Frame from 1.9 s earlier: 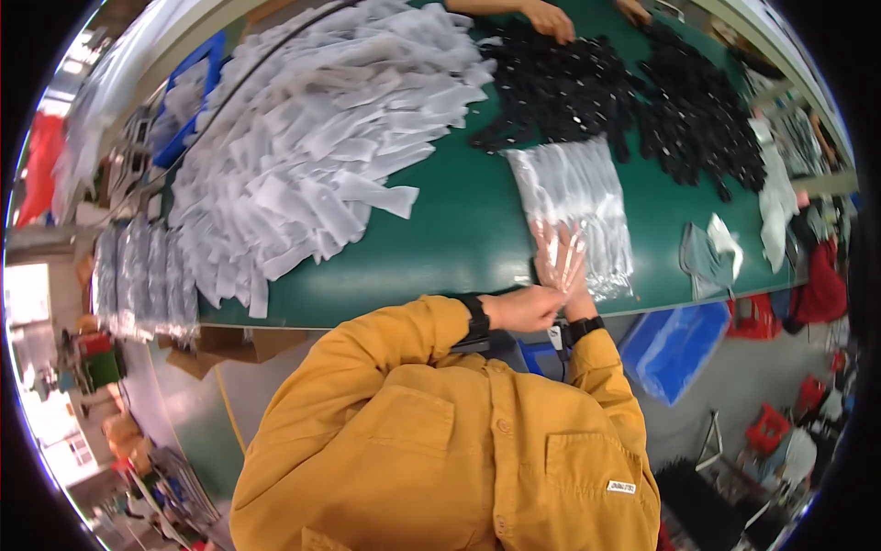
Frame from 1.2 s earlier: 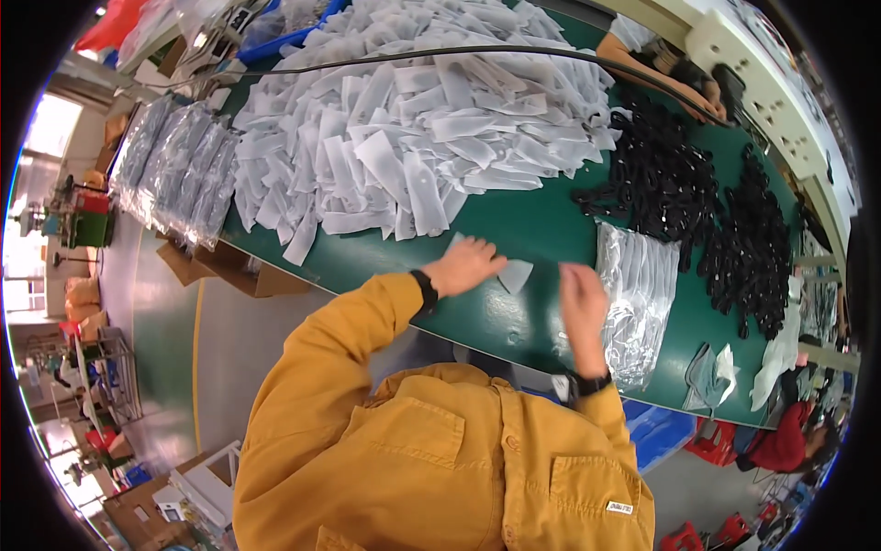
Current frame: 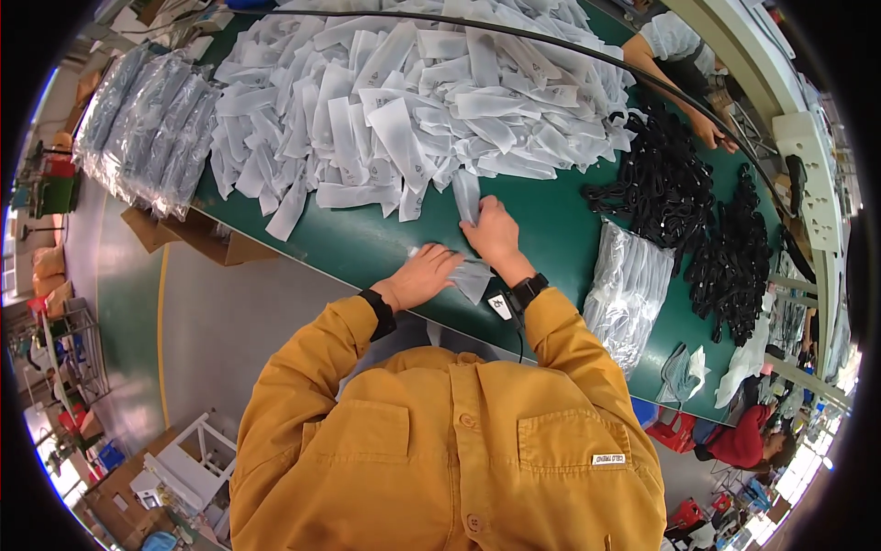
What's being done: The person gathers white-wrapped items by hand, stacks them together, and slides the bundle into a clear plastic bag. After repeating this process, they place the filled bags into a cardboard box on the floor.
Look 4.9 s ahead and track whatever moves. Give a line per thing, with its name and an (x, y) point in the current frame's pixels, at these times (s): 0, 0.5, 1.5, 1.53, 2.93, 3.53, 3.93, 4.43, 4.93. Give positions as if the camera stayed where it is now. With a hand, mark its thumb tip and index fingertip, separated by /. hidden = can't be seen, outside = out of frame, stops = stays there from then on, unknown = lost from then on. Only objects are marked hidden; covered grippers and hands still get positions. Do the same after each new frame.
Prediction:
clear plastic bag filled with white-wrapped items: (628, 291) (628, 291) (628, 291) (628, 291) (628, 291) (630, 309) (630, 299) stops
bundle of white-wrapped items: (458, 274) (465, 267) (483, 263) (484, 265) (496, 268) (578, 395) hidden hidden hidden
white-wrapped item: (467, 196) (469, 254) hidden hidden hidden hidden hidden hidden hidden
left hand: (449, 289)/(453, 274) (454, 285)/(461, 271) (468, 286)/(490, 259) (468, 288)/(491, 261) (498, 251)/(514, 243) (589, 364)/(595, 361) (604, 381)/(607, 381) (501, 196)/(501, 180) (466, 259)/(469, 237)
right hand: (470, 224)/(486, 209) (474, 266)/(472, 246) (524, 218)/(527, 203) (534, 204)/(539, 187) (488, 296)/(519, 259) (558, 413)/(592, 417) (606, 323)/(644, 333) (626, 381)/(635, 376) (559, 162)/(575, 144)

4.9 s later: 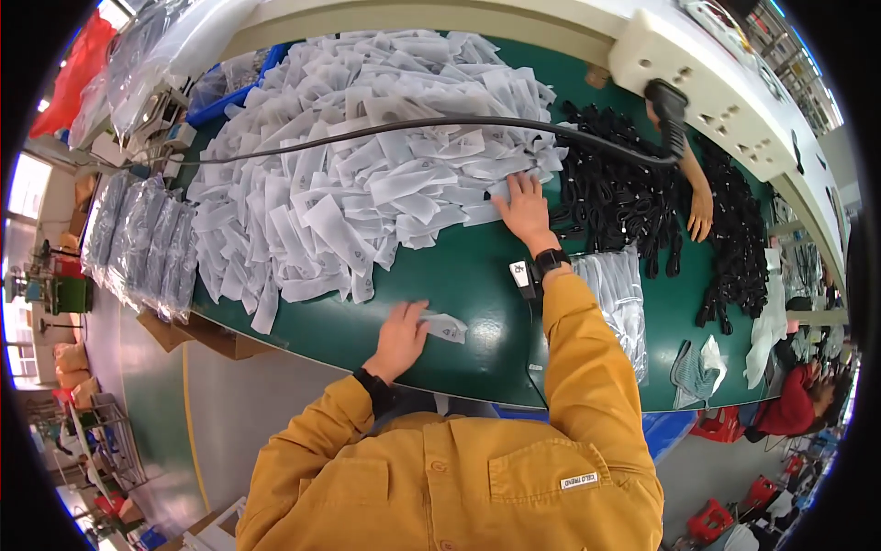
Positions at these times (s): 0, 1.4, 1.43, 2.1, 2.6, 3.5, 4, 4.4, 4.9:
bundle of white-wrapped items: (438, 325) (447, 327) (445, 327) (455, 335) (459, 340) (444, 346) (449, 348) (449, 338) (447, 337)
white-wrapped item: hidden (502, 264) (502, 264) (462, 267) hidden hidden hidden hidden hidden
white-wrapped item: hidden (525, 214) (525, 214) (525, 214) (533, 206) (437, 329) hidden hidden hidden
white-wrapped item: hidden (432, 231) (432, 231) (432, 231) (432, 231) (432, 231) (436, 245) (449, 313) hidden
left hand: (426, 322)/(424, 301) (435, 344)/(438, 333) (437, 342)/(439, 331) (440, 347)/(445, 335) (439, 355)/(453, 332) (433, 369)/(444, 340) (431, 369)/(443, 338) (429, 359)/(447, 322) (437, 350)/(453, 318)
right hand: (496, 202)/(507, 179) (477, 304)/(481, 291) (477, 305)/(481, 293) (483, 297)/(482, 285) (515, 230)/(508, 224) (455, 336)/(454, 320) (455, 264)/(458, 246) (466, 329)/(460, 304) (440, 360)/(450, 318)

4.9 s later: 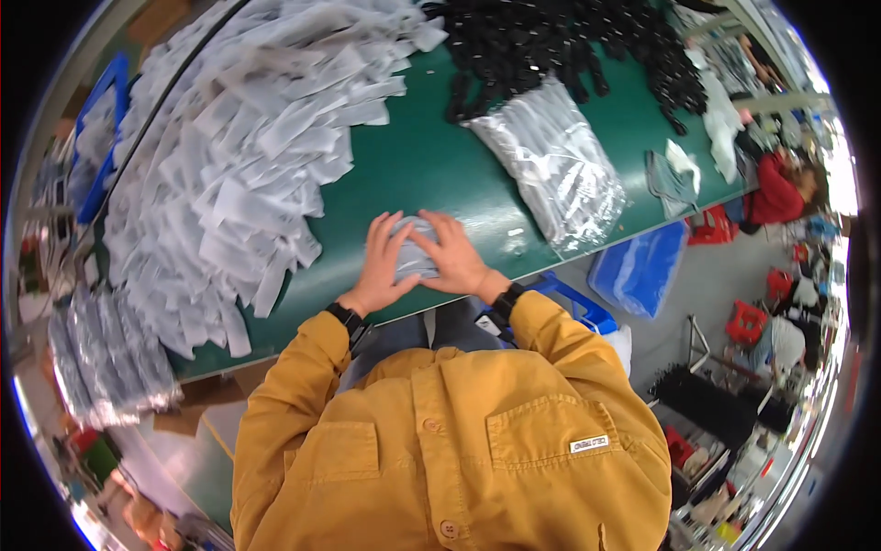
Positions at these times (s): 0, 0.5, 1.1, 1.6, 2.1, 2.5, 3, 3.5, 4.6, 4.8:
bundle of white-wrapped items: (414, 249) (457, 248) (586, 237) hidden hidden hidden hidden hidden hidden hidden
left hand: (411, 268)/(410, 227) (441, 234)/(451, 212) (553, 233)/(554, 223) (568, 234)/(568, 232) (561, 247)/(561, 245) (549, 244)/(548, 242) (549, 235)/(549, 231) (541, 244)/(541, 238) (540, 245)/(551, 199) (524, 247)/(530, 201)
right hand: (420, 276)/(407, 229) (459, 274)/(462, 228) (590, 269)/(602, 227) (543, 223)/(561, 184) (510, 207)/(530, 170) (508, 192)/(533, 154) (539, 218)/(553, 191) (513, 217)/(517, 215) (578, 189)/(601, 160) (571, 218)/(591, 177)

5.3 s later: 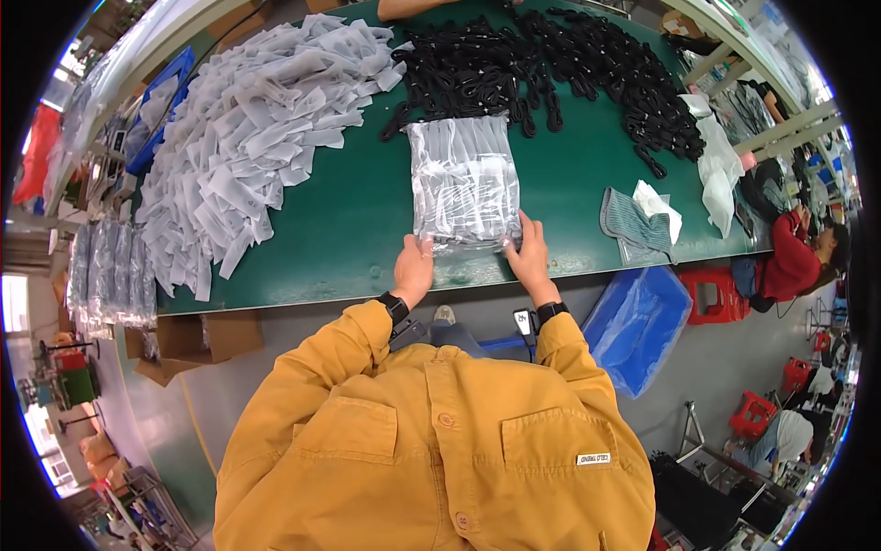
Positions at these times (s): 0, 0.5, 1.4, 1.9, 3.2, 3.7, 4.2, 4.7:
clear plastic bag filled with white-wrapped items: (464, 182) (463, 183) (182, 404) (159, 372) (201, 329) (206, 330) (202, 326) hidden
left hand: (431, 246)/(415, 243) (422, 250)/(420, 218) (191, 428)/(190, 428) (161, 398)/(159, 393) (215, 339)/(217, 338) (222, 341)/(226, 340) (199, 354)/(203, 356) (102, 364)/(103, 364)
right hand: (504, 237)/(519, 214) (531, 238)/(534, 222) (196, 352)/(195, 355) (166, 336)/(167, 341) (205, 304)/(207, 304) (214, 306)/(217, 306) (213, 336)/(217, 335) (105, 312)/(107, 309)

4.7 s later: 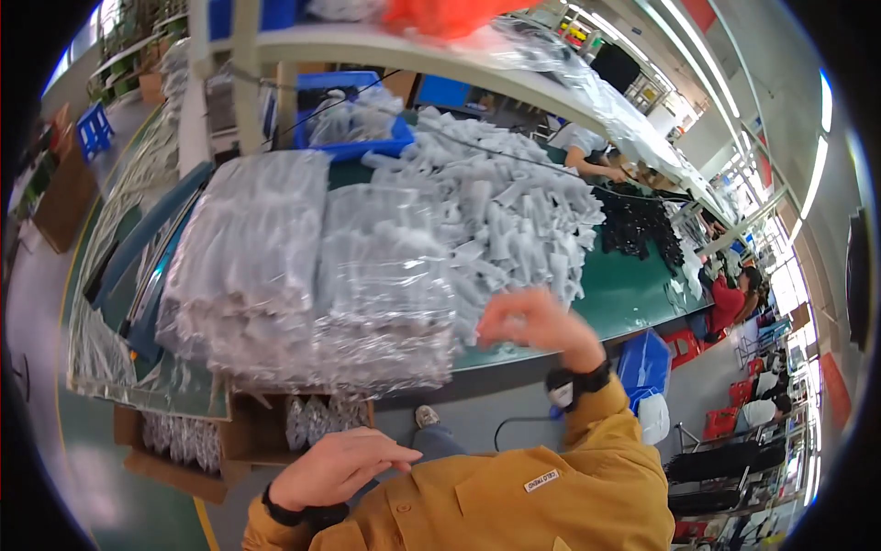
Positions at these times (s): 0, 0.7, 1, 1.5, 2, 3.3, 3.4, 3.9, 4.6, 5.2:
empty clear plastic bag: hidden (626, 117) (567, 181) (470, 328) (496, 336) (597, 282) (595, 291) (586, 274) (617, 266) (617, 266)
bundle of white-wrapped items: hidden hidden hidden hidden hidden hidden hidden hidden (583, 304) (585, 323)
left hand: (391, 461)/(413, 456) (705, 353)/(704, 315) (599, 247)/(566, 214) (478, 298)/(480, 282) (456, 334)/(451, 311) (605, 262)/(606, 267) (617, 268)/(616, 273) (567, 272)/(569, 259) (574, 304)/(580, 291) (587, 327)/(588, 310)
right hand: (494, 328)/(488, 325) (623, 136)/(628, 137) (583, 271)/(588, 262) (541, 298)/(524, 303) (570, 285)/(562, 290) (613, 270)/(616, 272) (604, 275)/(602, 275) (620, 285)/(618, 284) (556, 252)/(554, 233) (598, 260)/(590, 263)

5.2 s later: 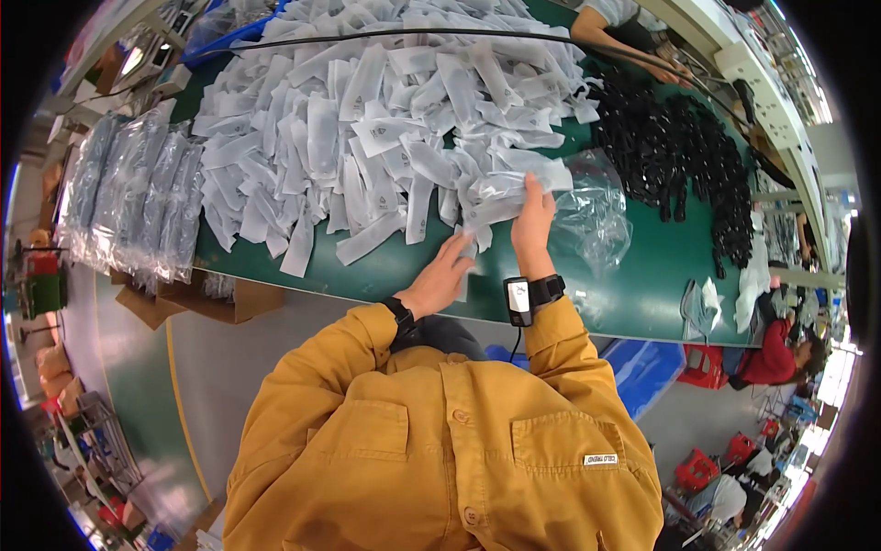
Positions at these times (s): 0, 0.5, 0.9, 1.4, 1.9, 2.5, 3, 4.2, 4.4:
bundle of white-wrapped items: (460, 275) (473, 275) (507, 303) (521, 286) (519, 287) (519, 290) (518, 289) (491, 279) (489, 275)
white-wrapped item: hidden (499, 236) (504, 250) (523, 275) hidden hidden hidden hidden hidden
white-wrapped item: hidden (534, 233) (534, 233) (521, 234) (522, 275) hidden hidden hidden hidden
white-wrapped item: hidden hidden (507, 201) (507, 201) (507, 201) (497, 199) (517, 274) hidden hidden
left hand: (464, 282)/(472, 259) (448, 287)/(456, 271) (486, 304)/(496, 293) (499, 299)/(510, 284) (503, 299)/(514, 276) (503, 310)/(511, 276) (503, 312)/(512, 281) (483, 303)/(485, 264) (487, 292)/(487, 259)
right hand: (522, 182)/(518, 184) (515, 258)/(523, 250) (530, 271)/(528, 270) (540, 243)/(539, 233) (533, 272)/(531, 263) (505, 223)/(512, 203) (539, 273)/(529, 262) (497, 299)/(494, 253) (487, 295)/(489, 253)

